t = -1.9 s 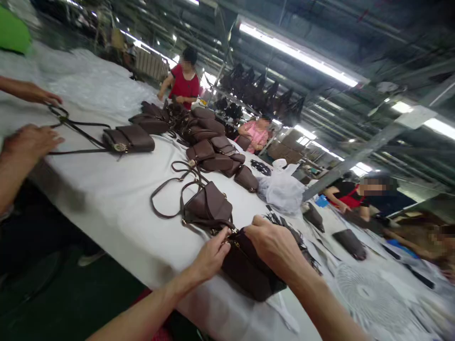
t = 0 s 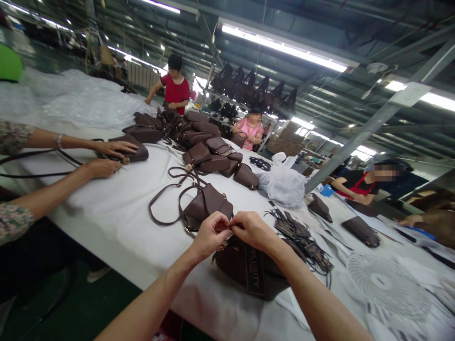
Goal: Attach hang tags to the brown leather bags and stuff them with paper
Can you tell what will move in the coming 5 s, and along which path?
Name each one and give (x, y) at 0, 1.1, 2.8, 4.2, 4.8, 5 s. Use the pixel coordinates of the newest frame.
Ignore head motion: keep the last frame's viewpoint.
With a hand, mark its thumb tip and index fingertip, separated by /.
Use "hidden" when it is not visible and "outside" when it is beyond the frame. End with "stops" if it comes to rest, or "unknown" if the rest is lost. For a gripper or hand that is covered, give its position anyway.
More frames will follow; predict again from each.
brown leather zip bag: (250, 268) (251, 268) (245, 245) (264, 271) stops
black hang tag: (255, 271) (254, 270) hidden (224, 229) (195, 265) (210, 278)
left hand: (231, 231)/(228, 228) (231, 226)/(229, 230) (228, 222)/(223, 228) (224, 234)/(231, 217) (180, 272)/(192, 268) (212, 253)/(215, 252)
right hand: (235, 228)/(229, 231) (237, 228)/(230, 231) (236, 251)/(234, 252) (233, 234)/(232, 234) (252, 246)/(246, 232) (252, 248)/(245, 233)

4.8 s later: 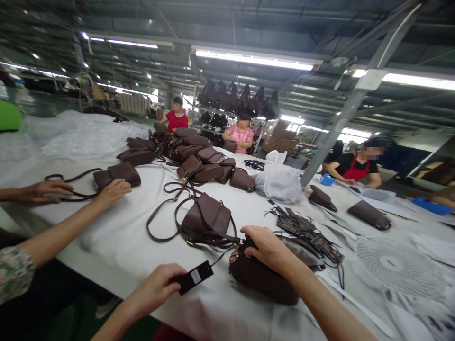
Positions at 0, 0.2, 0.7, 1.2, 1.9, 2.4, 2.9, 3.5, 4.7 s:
brown leather zip bag: (267, 272) (266, 273) (271, 275) (286, 297) (299, 306) (264, 287) (270, 273) (251, 262) (258, 269)
black hang tag: (195, 277) (212, 288) (212, 301) (226, 326) outside (209, 291) (222, 285) hidden hidden
left hand: (181, 287)/(192, 281) (210, 261)/(214, 260) (187, 217)/(192, 207) (260, 192)/(259, 194) (290, 237)/(291, 236) (261, 224)/(260, 222) (268, 216)/(269, 209) unknown
right hand: (250, 249)/(242, 235) (250, 251)/(241, 237) (253, 254)/(244, 244) (253, 249)/(248, 218) (310, 157)/(314, 158) outside (300, 228)/(294, 217) (283, 249)/(270, 241) (287, 227)/(276, 226)

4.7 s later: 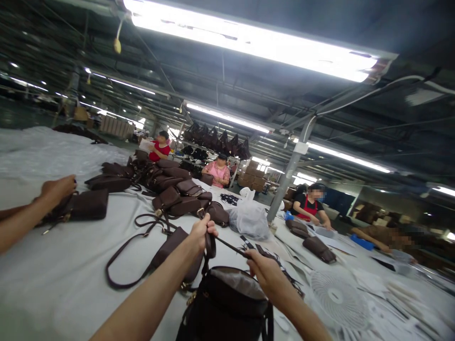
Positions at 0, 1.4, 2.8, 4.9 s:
brown leather zip bag: (227, 308) (237, 304) (231, 311) (223, 311)
black hang tag: hidden outside outside (187, 334)
white tie strip: hidden hidden (283, 307) (251, 304)
left hand: (213, 209)/(209, 220) (243, 253)/(230, 250) (238, 254)/(229, 253) (241, 267)/(250, 247)
right hand: (252, 260)/(244, 261) (282, 239)/(276, 245) (319, 316)/(316, 314) (241, 275)/(240, 271)

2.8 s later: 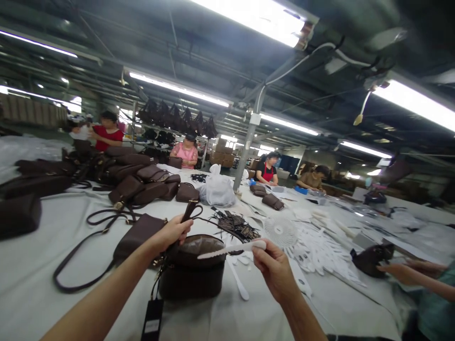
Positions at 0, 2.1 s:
black hang tag: (152, 320) (152, 302)
white tie strip: (231, 250) (209, 257)
left hand: (197, 223)/(189, 225) (201, 233)/(209, 215)
right hand: (253, 247)/(254, 247) (200, 239)/(200, 236)

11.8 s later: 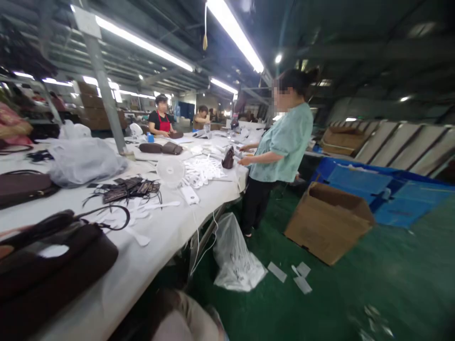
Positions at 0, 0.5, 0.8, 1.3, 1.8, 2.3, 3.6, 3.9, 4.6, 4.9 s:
white tie strip: hidden (5, 273) outside outside outside hidden outside outside outside outside

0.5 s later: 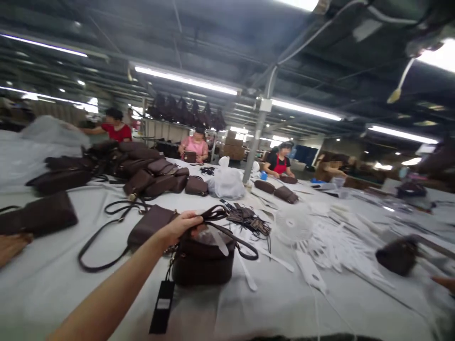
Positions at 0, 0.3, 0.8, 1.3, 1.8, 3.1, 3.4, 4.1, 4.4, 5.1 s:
brown leather zip bag: (203, 258) (203, 262) (202, 241) (193, 264) (200, 253) (205, 261) (209, 260) (207, 262) (207, 264) (211, 262)
black hang tag: (162, 307) hidden hidden hidden hidden (172, 281) (171, 292) (166, 298) (165, 305) hidden
white tie strip: (218, 240) (218, 239) (209, 224) (202, 211) hidden (218, 218) (219, 215) (214, 218) stops
left hand: (207, 219)/(207, 222) (206, 220)/(204, 225) (203, 219)/(202, 227) (208, 226)/(210, 225) (212, 226)/(219, 224) (212, 214)/(212, 221) (214, 216)/(217, 222) (210, 218)/(214, 214) (209, 219)/(215, 214) (207, 223)/(216, 221)

